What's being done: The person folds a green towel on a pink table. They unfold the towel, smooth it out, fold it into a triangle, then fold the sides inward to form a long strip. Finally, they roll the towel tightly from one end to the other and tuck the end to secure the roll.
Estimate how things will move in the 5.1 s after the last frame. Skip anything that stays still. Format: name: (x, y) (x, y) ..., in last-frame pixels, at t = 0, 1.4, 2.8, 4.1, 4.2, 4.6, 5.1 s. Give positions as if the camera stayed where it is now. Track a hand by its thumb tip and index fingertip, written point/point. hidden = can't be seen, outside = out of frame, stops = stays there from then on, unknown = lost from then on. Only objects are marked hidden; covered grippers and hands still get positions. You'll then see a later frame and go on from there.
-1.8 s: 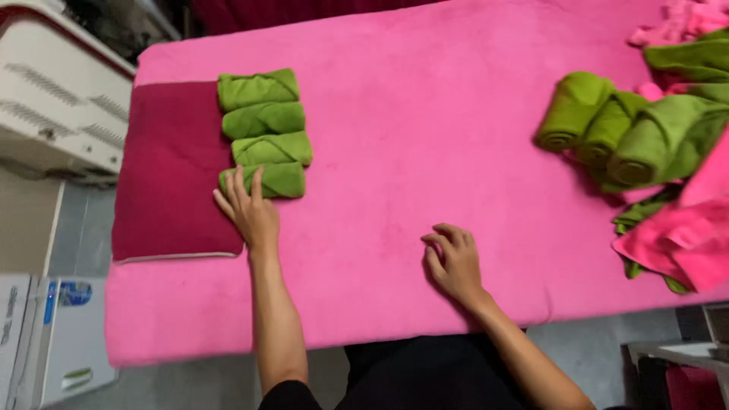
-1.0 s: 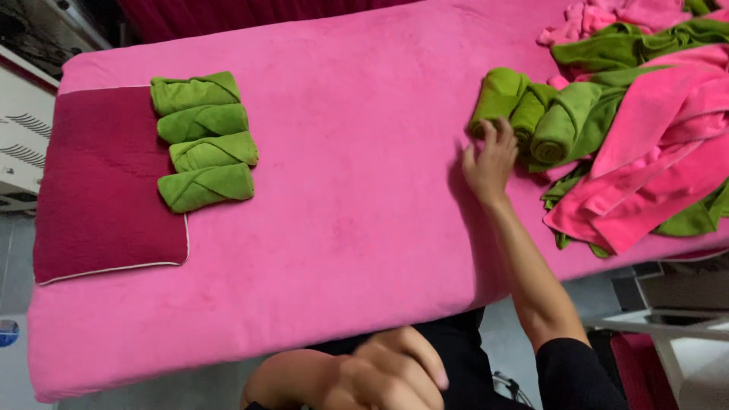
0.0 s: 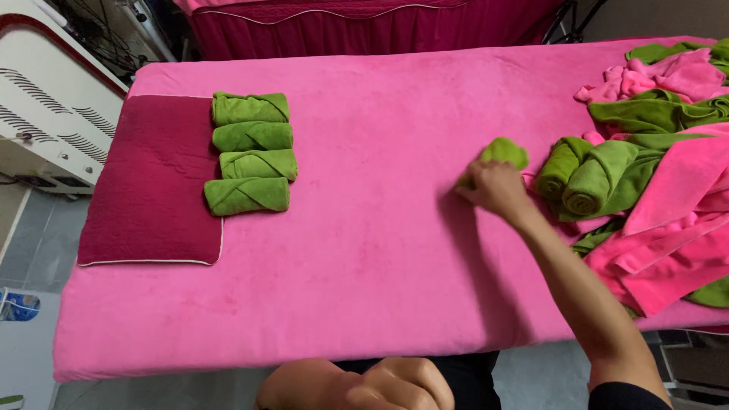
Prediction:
green towel: (497, 162) (416, 252) (398, 241) (447, 253) (446, 247) (440, 228) (430, 210)
left hand: outside (410, 288)/(394, 286) (410, 290)/(417, 271) (482, 286)/(479, 254) (480, 276)/(476, 244) (450, 214)/(442, 186) (440, 160)/(428, 136)
right hand: (458, 189)/(472, 180) (404, 230)/(405, 230) (432, 275)/(439, 275) (478, 312)/(486, 313) (481, 314)/(489, 317) stops

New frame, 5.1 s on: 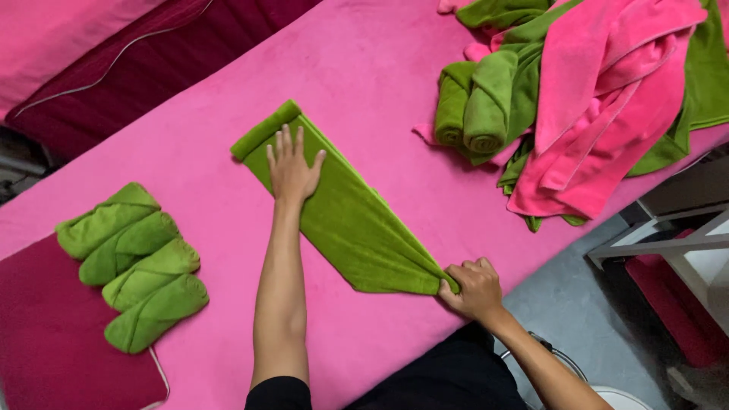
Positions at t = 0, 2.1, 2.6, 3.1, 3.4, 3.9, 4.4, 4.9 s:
green towel: (339, 211) (332, 185) (339, 211) (345, 214) (339, 216) (339, 217) (311, 257) (293, 264)
left hand: (325, 150)/(301, 129) (263, 57)/(244, 48) (287, 130)/(257, 109) (366, 218)/(335, 186) (444, 287)/(429, 242) (402, 318)/(402, 316) outside outside

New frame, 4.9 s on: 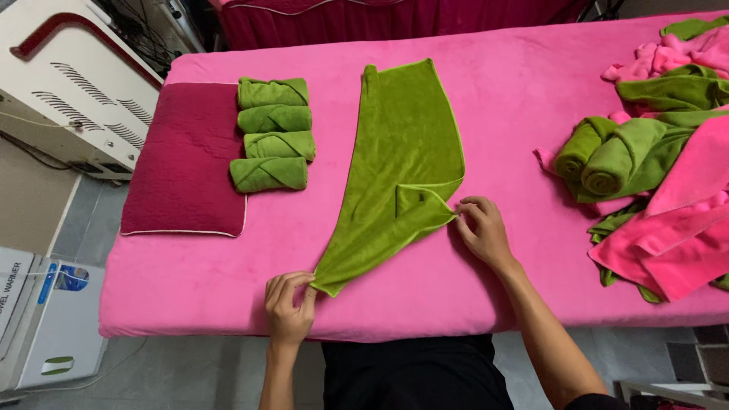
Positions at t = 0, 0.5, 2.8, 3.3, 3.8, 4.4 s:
green towel: (399, 171) (400, 185) hidden (403, 88) outside (417, 133)
right hand: (459, 216)/(456, 211) (525, 195)/(527, 200) unknown

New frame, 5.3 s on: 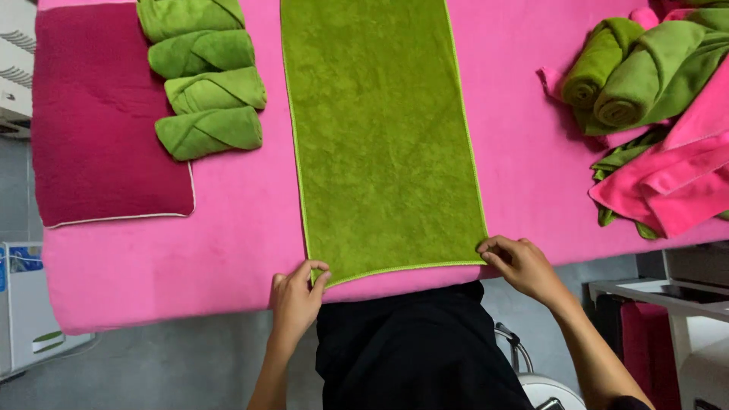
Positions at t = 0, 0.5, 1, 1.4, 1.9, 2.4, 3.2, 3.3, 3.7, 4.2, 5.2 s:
green towel: (382, 131) (390, 153) (387, 149) (387, 149) (387, 149) (387, 149) (381, 134) (381, 132) (375, 127) (376, 115) (375, 110)
left hand: (329, 275)/(327, 270) (338, 289)/(332, 281) (396, 239)/(382, 194) (372, 236)/(363, 201) (364, 230)/(357, 188) (342, 210)/(336, 176) (367, 188)/(340, 160) (382, 184)/(361, 154) (356, 163)/(332, 139) (359, 141)/(336, 115) (363, 94)/(348, 68)
right hand: (483, 254)/(479, 252) (487, 266)/(488, 262) (430, 225)/(416, 188) (448, 228)/(434, 194) (456, 221)/(439, 182) (445, 198)/(435, 161) (423, 175)/(439, 140) (408, 177)/(418, 142) (408, 153)/(421, 119) (400, 128)/(413, 97) (370, 93)/(376, 63)

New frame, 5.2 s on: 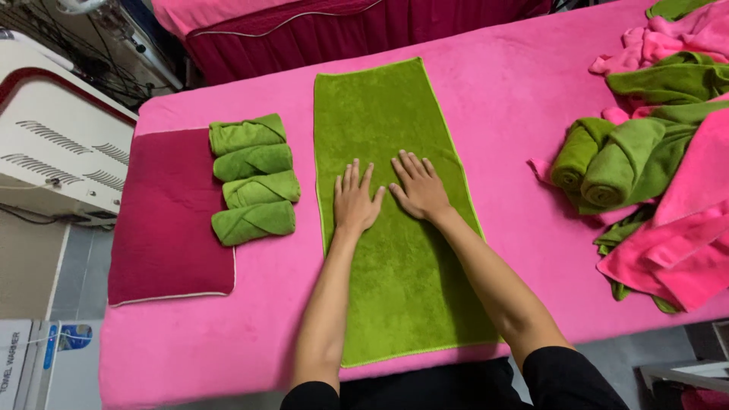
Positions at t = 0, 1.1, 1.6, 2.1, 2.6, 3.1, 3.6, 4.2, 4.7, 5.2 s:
green towel: (393, 199) (377, 184) (373, 178) (366, 176) (372, 175) (375, 175) (380, 173) (380, 185) (389, 206) (386, 215)
left hand: (383, 185)/(370, 163) (357, 109)/(342, 97) (321, 92)/(315, 91) (314, 89)/(305, 76) (351, 102)/(331, 91) (373, 101)/(356, 89) (379, 121)/(365, 104) (353, 157)/(336, 135) (374, 164)/(364, 144) (358, 218)/(336, 197)
right hand: (388, 184)/(393, 159) (372, 108)/(377, 91) (381, 97)/(388, 80) (380, 96)/(388, 80) (378, 94)/(386, 78) (379, 93)/(387, 79) (378, 94)/(386, 78) (348, 141)/(349, 119) (396, 167)/(403, 144) (418, 204)/(428, 177)

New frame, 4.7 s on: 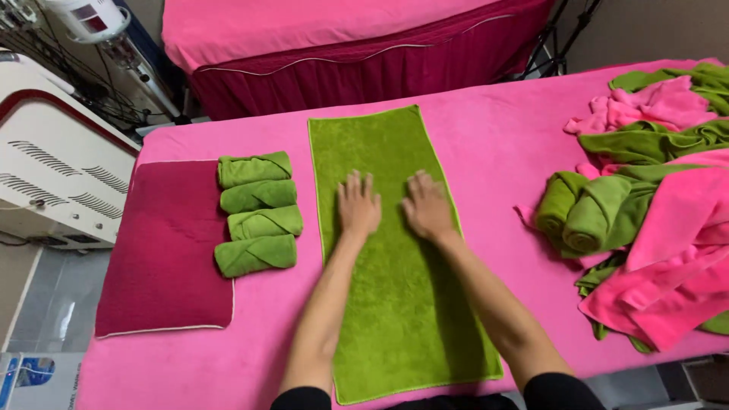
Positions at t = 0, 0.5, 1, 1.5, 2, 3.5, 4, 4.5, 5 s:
left hand: (379, 195)/(370, 175) (363, 247)/(342, 226) (385, 290)/(361, 264) (391, 331)/(369, 299) (426, 372)/(411, 331) (365, 409)/(351, 371) (410, 309)/(402, 278) (397, 251)/(391, 225) (387, 204)/(384, 181)
right hand: (401, 199)/(408, 177) (423, 236)/(432, 211) (428, 278)/(436, 250) (439, 325)/(444, 292) (427, 367)/(429, 328) (487, 389)/(482, 352) (418, 312)/(415, 280) (400, 253)/(398, 228) (391, 204)/(388, 183)

